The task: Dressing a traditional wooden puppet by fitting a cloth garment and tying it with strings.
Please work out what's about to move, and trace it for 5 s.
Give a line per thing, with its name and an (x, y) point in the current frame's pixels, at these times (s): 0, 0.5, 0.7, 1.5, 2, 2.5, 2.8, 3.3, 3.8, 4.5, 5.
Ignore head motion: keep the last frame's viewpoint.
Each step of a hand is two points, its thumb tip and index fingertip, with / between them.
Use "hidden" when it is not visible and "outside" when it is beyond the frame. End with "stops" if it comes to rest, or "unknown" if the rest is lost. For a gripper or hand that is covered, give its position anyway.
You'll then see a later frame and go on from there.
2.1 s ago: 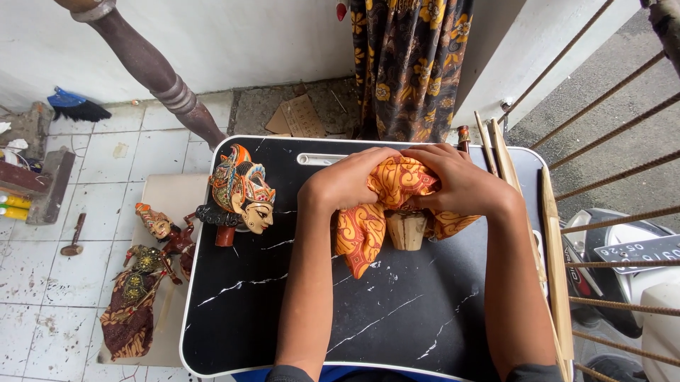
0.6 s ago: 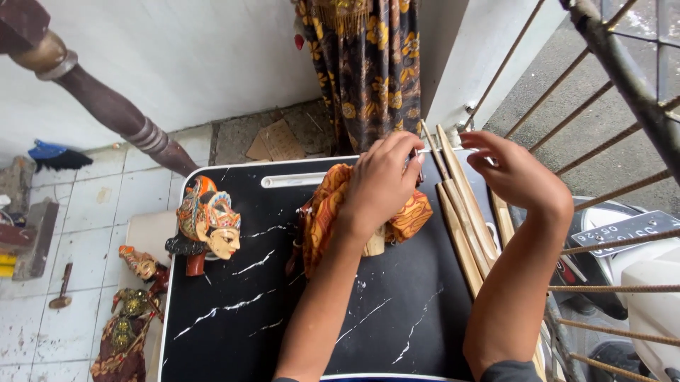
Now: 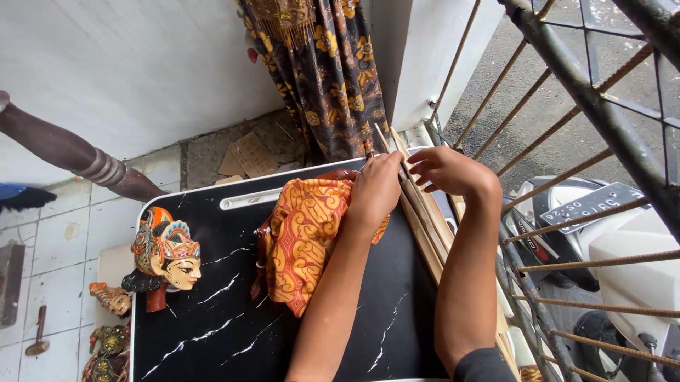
wooden puppet body with orange batik garment: (317, 231) (317, 231) (317, 231) (317, 231) (325, 230) (319, 228) (326, 229) (326, 223) (307, 219) (303, 202) (302, 191)
long tapered wooden rod: (412, 198) (412, 198) (417, 201) (433, 159) (455, 128) (425, 124) (332, 145) (353, 197) (334, 240) (347, 246) (348, 273)
left hand: (392, 169)/(403, 164) (395, 179)/(405, 162) (397, 175)/(404, 154) (378, 176)/(372, 142) (319, 254)/(325, 188) (315, 236)/(317, 182) (334, 274)/(326, 197) (332, 253)/(329, 184) (312, 222)/(301, 171) (284, 199)/(292, 162) (268, 189)/(272, 156)
right hand: (422, 173)/(407, 166) (411, 172)/(405, 167) (408, 175)/(404, 172) (427, 139)/(424, 135) (451, 111)/(450, 114) (407, 131)/(406, 129) (336, 153)/(326, 137) (346, 186)/(336, 164) (319, 201)/(313, 166) (334, 204)/(321, 160) (325, 230)/(298, 172)

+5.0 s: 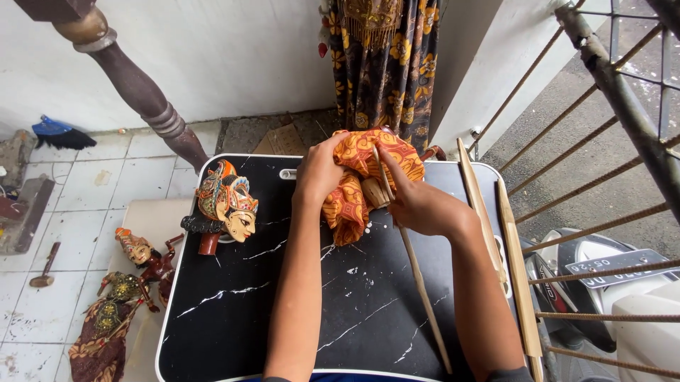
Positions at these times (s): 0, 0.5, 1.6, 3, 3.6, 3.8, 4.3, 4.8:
wooden puppet body with orange batik garment: (367, 175) (383, 178) (397, 179) stops
long tapered wooden rod: (411, 255) (411, 252) (443, 287) (455, 312) (454, 317) (445, 302) (437, 287) (427, 260)
left hand: (339, 165)/(350, 135) (381, 193)/(381, 143) (385, 195)/(386, 152) (385, 198)/(390, 155) stops
right hand: (395, 210)/(383, 150) (409, 203)/(407, 142) (423, 233)/(419, 204) (424, 259)/(424, 263) (418, 259)/(420, 262) (409, 241)/(411, 243) (421, 262)/(424, 259) (402, 229)/(411, 228)

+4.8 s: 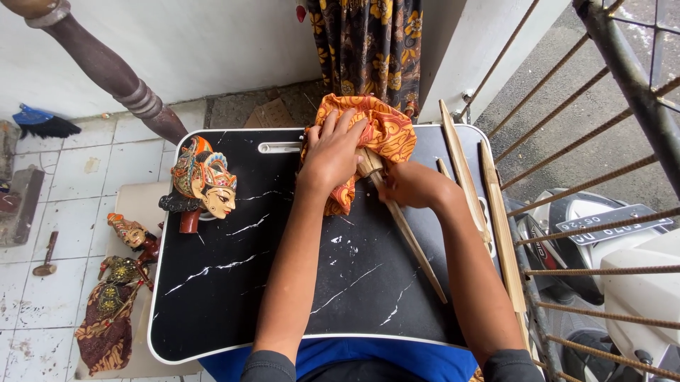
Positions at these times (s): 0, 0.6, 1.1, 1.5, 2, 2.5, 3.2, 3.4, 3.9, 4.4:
wooden puppet body with orange batik garment: (367, 143) (364, 150) (359, 160) (357, 161) (357, 162) (355, 159) (341, 159) (343, 159) (336, 157) (336, 167)
long tapered wooden rod: (399, 221) (378, 230) (364, 241) (364, 247) (353, 252) (345, 247) (338, 246) stops
left hand: (361, 160)/(365, 124) (358, 113)/(339, 93) (356, 154)/(345, 147) (349, 156)/(344, 135) (354, 157)/(350, 133) (357, 152)/(350, 118) (338, 135)/(312, 114) (332, 140)/(321, 130) (320, 131)/(323, 121) (329, 163)/(338, 151)
right hand: (382, 194)/(391, 193) (374, 226)/(384, 230) (367, 235)/(378, 235) (372, 237)/(376, 240) (360, 237)/(366, 243) (358, 232)/(366, 238) (356, 170)/(377, 115) (360, 176)/(371, 130) (356, 179)/(362, 156) (366, 194)/(350, 145)

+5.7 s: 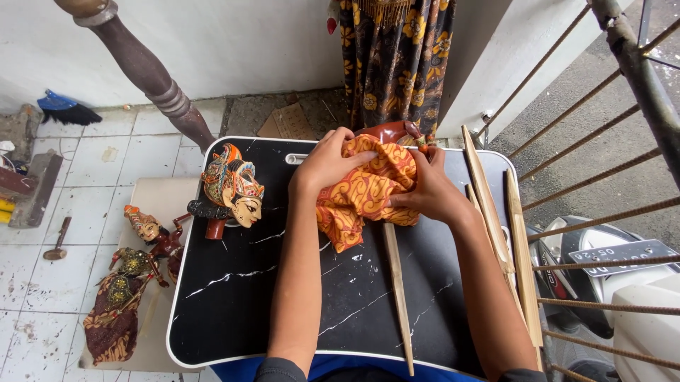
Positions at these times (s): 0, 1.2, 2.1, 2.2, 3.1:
wooden puppet body with orange batik garment: (370, 184) (365, 192) (367, 195) (367, 193) (357, 192)
left hand: (376, 157)/(354, 143) (371, 170)/(357, 149) (383, 159)/(370, 131) (377, 155)/(377, 130) (354, 157)/(361, 141)
right hand: (378, 204)/(405, 154) (376, 212)/(397, 186) (387, 193)/(389, 150) (395, 195)/(385, 147) (371, 231)/(354, 174)

